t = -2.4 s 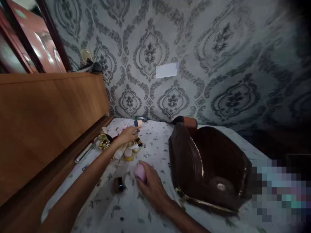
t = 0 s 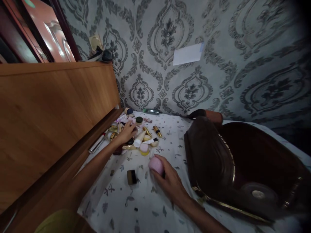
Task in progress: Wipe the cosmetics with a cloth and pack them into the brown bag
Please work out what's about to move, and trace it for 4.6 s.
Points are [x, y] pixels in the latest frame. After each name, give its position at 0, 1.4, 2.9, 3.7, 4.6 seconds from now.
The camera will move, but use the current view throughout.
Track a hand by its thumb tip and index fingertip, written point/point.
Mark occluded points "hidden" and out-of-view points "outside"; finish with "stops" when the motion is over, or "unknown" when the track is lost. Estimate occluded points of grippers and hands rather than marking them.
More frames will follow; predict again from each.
round pink jar: [156, 166] [157, 165] [154, 172] [155, 168] [150, 164]
white cloth: hidden hidden [147, 162] [132, 149] [112, 144]
dark red bottle with white cap: [118, 150] [118, 150] [118, 150] [118, 150] [122, 142]
left hand: [135, 130]/[139, 126] [117, 174]/[121, 157] [146, 162]/[148, 161] [136, 152]/[132, 153] [121, 142]/[120, 142]
right hand: [155, 169]/[154, 156] [155, 169]/[154, 156] [150, 176]/[149, 161] [150, 175]/[154, 154] [152, 166]/[148, 163]

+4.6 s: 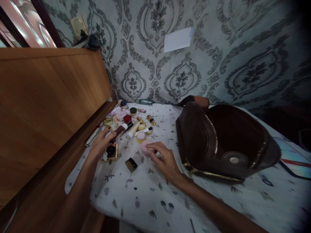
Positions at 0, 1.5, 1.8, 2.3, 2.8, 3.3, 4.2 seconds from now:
square gold perfume bottle with black disc: [111, 152] [111, 152] [111, 152] [111, 152] [118, 152] [124, 151] hidden
white cloth: [108, 135] [159, 144] [157, 145] [120, 141] [113, 150] [117, 147] [147, 146]
dark red bottle with white cap: [118, 132] [161, 161] [160, 159] [156, 140] [156, 140] [155, 134] [158, 135]
left hand: [117, 132]/[116, 132] [156, 142]/[159, 138] [153, 144]/[157, 142] [117, 141]/[119, 136] [115, 156]/[112, 141] [121, 150]/[118, 136] [149, 158]/[146, 132]
right hand: [148, 150]/[145, 148] [159, 155]/[157, 155] [158, 154]/[156, 152] [155, 144]/[155, 136] [160, 144]/[157, 136] [151, 142]/[152, 131] [157, 148]/[146, 143]

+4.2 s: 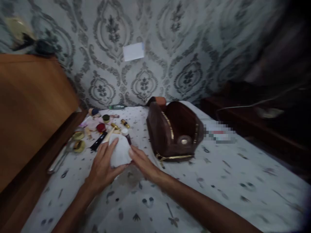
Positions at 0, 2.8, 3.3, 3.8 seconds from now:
square gold perfume bottle with black disc: hidden [142, 159] [149, 159] [138, 160]
white cloth: [120, 151] hidden [134, 152] [123, 150]
right hand: [127, 150]/[119, 148] [139, 140]/[128, 154] [141, 143]/[131, 151] [135, 151]/[127, 157]

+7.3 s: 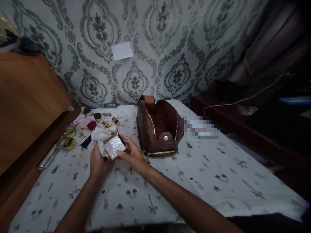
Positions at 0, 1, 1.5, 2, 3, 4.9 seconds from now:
square gold perfume bottle with black disc: [114, 146] [127, 140] [127, 146] [126, 140] [125, 138] [123, 136]
white cloth: [99, 138] [121, 151] [120, 146] [118, 142] hidden [121, 150]
left hand: [106, 142]/[105, 142] [123, 154]/[121, 151] [129, 156]/[112, 134] [122, 149]/[117, 145] unknown
right hand: [116, 152]/[118, 136] [123, 141]/[125, 135] [124, 140]/[118, 140] [131, 133]/[123, 134] [123, 146]/[126, 136] [129, 136]/[125, 137]

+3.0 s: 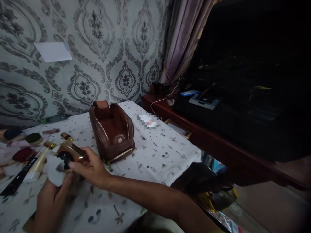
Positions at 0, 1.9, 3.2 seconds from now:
square gold perfume bottle with black disc: [69, 156] [68, 154] [85, 125]
white cloth: hidden [68, 173] [61, 180]
right hand: [64, 168]/[73, 153] [74, 152]/[72, 154] [87, 130]/[93, 131]

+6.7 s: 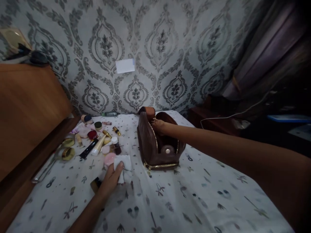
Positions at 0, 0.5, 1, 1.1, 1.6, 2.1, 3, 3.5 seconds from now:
white cloth: [123, 165] [124, 168] [127, 192] [125, 189] [69, 154] [85, 148] [62, 151] [116, 165]
round gold jar: [68, 153] [68, 153] [68, 153] [68, 153] [68, 153] [68, 153] [73, 150] [129, 168]
left hand: [124, 161]/[124, 168] [124, 161]/[125, 169] [129, 178]/[121, 189] [125, 178]/[119, 188] [76, 146]/[75, 150] [88, 148]/[86, 148] [76, 148]/[69, 144] [118, 158]/[118, 161]

